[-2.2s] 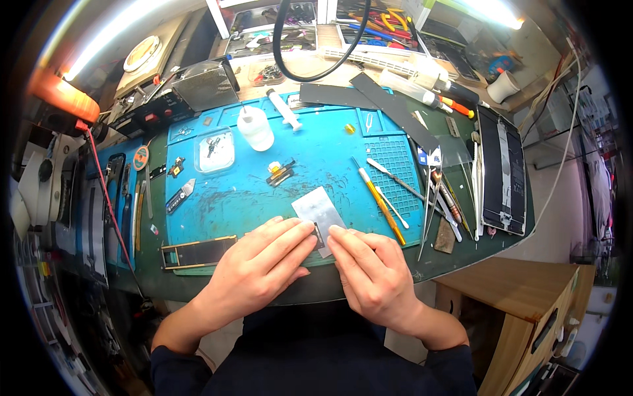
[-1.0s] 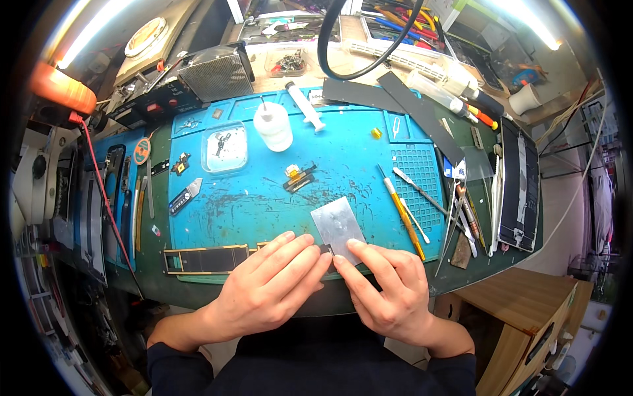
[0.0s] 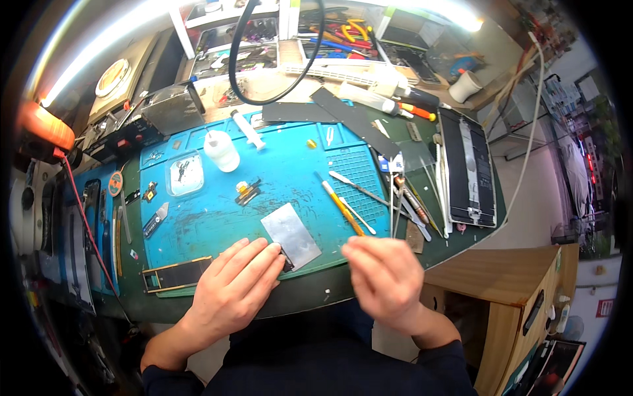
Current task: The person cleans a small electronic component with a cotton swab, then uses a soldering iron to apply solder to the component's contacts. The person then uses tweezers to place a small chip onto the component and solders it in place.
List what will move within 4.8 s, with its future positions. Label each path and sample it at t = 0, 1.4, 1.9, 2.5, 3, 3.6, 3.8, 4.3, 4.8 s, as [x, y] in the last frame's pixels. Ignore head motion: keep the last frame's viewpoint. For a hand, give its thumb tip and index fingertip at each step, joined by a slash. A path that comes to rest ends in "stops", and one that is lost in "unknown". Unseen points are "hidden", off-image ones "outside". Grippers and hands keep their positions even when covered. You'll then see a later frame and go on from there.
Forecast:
blue and yellow soldering iron: hidden hidden hidden outside [488, 141] [401, 257] [391, 255] [490, 175] hidden
left hand: [270, 281]/[279, 259] [278, 277]/[283, 254] [293, 274]/[295, 249] [283, 271]/[287, 251] [276, 268]/[282, 250] [287, 286]/[287, 259] [282, 286]/[285, 258] [283, 284]/[287, 258] [282, 278]/[283, 256]
right hand: [355, 261]/[346, 245] outside unknown

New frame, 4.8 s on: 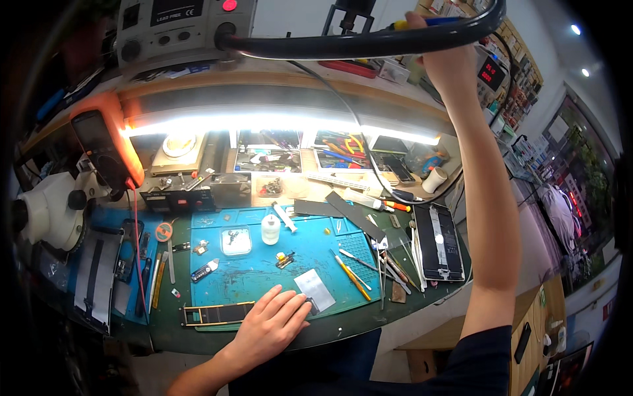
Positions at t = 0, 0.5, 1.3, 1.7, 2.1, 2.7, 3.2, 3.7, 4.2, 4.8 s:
blue and yellow soldering iron: [405, 25] hidden hidden hidden hidden hidden hidden hidden [367, 34] hidden
white plastic syringe: [284, 217] [284, 217] [329, 231] [341, 300] [335, 300] [340, 305] [336, 303] [363, 238] [289, 215] [284, 228]
right hand: [408, 20]/[415, 28] [387, 37]/[382, 42] [327, 239]/[323, 227] [347, 307]/[338, 297] [344, 307]/[335, 297] [345, 308]/[339, 298] [341, 307]/[336, 297] [363, 245]/[357, 231] [291, 221]/[297, 211] [373, 6]/[364, 14]

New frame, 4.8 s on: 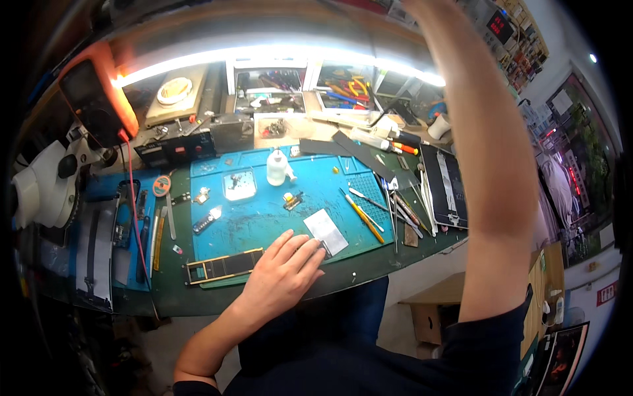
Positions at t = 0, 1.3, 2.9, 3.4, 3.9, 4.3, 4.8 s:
right hand: outside [382, 223]/[371, 229] [379, 226]/[370, 231] [378, 226]/[369, 231] [379, 228]/[371, 233] stops

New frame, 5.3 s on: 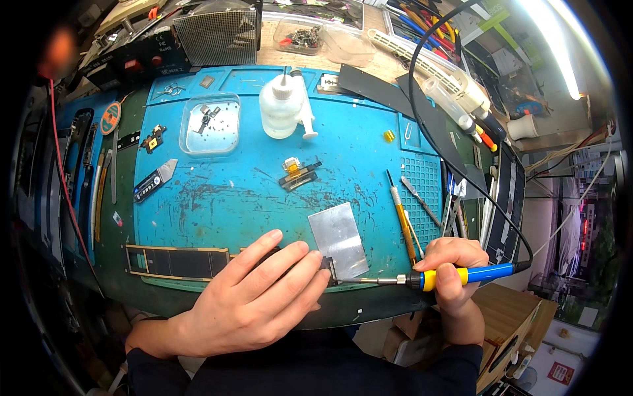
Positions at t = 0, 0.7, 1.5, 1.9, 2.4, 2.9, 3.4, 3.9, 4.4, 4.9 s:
blue and yellow soldering iron: [428, 280] [463, 268] hidden hidden [612, 182] [423, 287] [420, 295] [612, 231] hidden hidden
right hand: [432, 270]/[418, 266] [490, 260]/[465, 252] unknown

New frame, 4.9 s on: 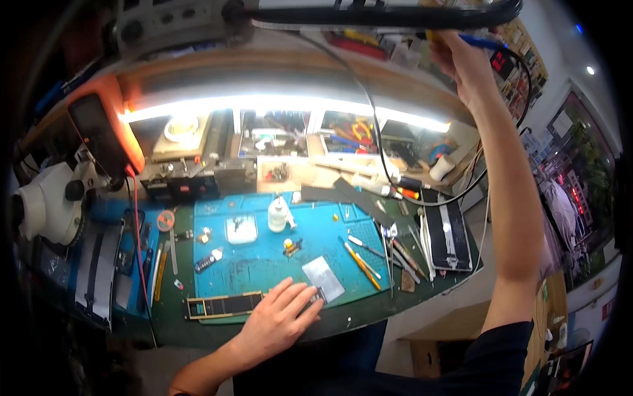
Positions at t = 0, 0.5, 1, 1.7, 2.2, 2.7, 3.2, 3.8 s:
blue and yellow soldering iron: [438, 35] [402, 306] [385, 325] [384, 325] stops
right hand: [433, 23]/[429, 35] [390, 314]/[395, 299] [387, 324]/[384, 319] [385, 325]/[383, 318] [378, 327]/[378, 318] stops

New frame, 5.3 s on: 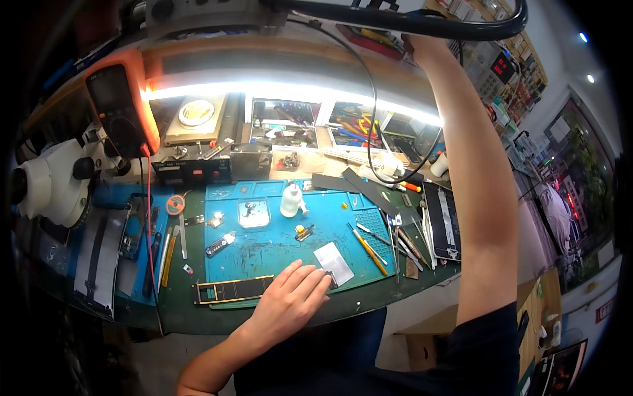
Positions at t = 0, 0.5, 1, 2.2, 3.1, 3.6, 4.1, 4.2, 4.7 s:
white plastic syringe: [301, 203] [301, 203] [348, 197] [355, 279] [361, 282] [362, 281] [362, 281] [360, 281] [358, 223]
right hand: [391, 10]/[391, 18] [318, 222]/[315, 199] [360, 207]/[355, 192] [353, 291]/[361, 276] [360, 287]/[366, 282] [357, 284]/[364, 281] [358, 283]/[364, 280] [356, 282]/[363, 279] [369, 241]/[367, 224]

